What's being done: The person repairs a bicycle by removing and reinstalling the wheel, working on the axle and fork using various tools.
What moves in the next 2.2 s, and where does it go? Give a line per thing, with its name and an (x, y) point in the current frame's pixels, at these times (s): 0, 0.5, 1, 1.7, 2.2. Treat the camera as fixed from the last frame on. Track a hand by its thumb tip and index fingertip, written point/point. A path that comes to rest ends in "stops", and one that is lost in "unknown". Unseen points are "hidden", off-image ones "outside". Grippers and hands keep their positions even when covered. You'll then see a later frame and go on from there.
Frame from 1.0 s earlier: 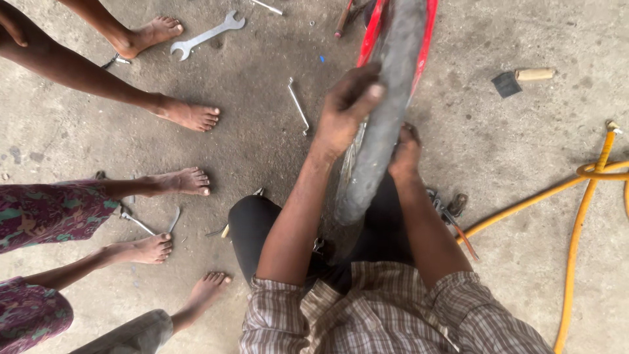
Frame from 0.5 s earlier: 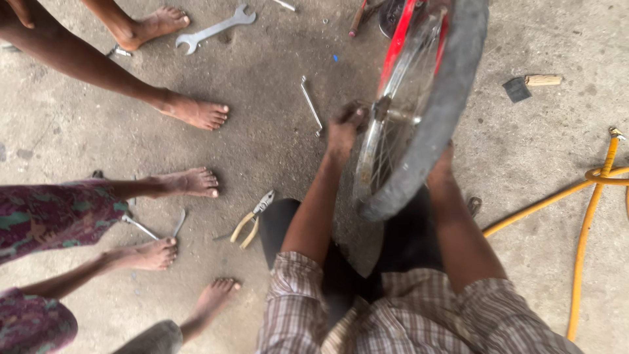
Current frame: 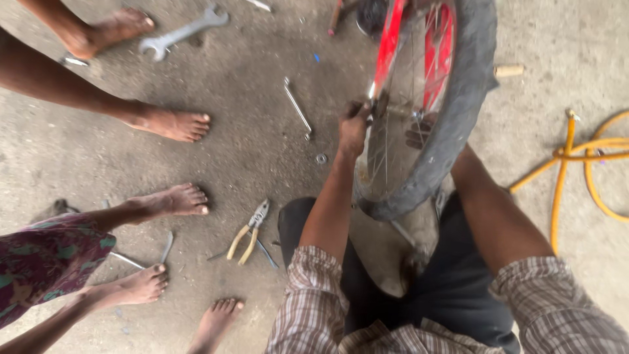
bicycle wheel with gray tire: (430, 108) (416, 110) (410, 106) (411, 96) (419, 95)
left hand: (366, 106)/(367, 103) (359, 103)/(360, 99) (366, 95)/(370, 91) stops
right hand: (425, 113)/(417, 116) (422, 117)/(412, 116) (425, 107)/(422, 100) (425, 103)/(420, 96) (434, 102)/(422, 101)

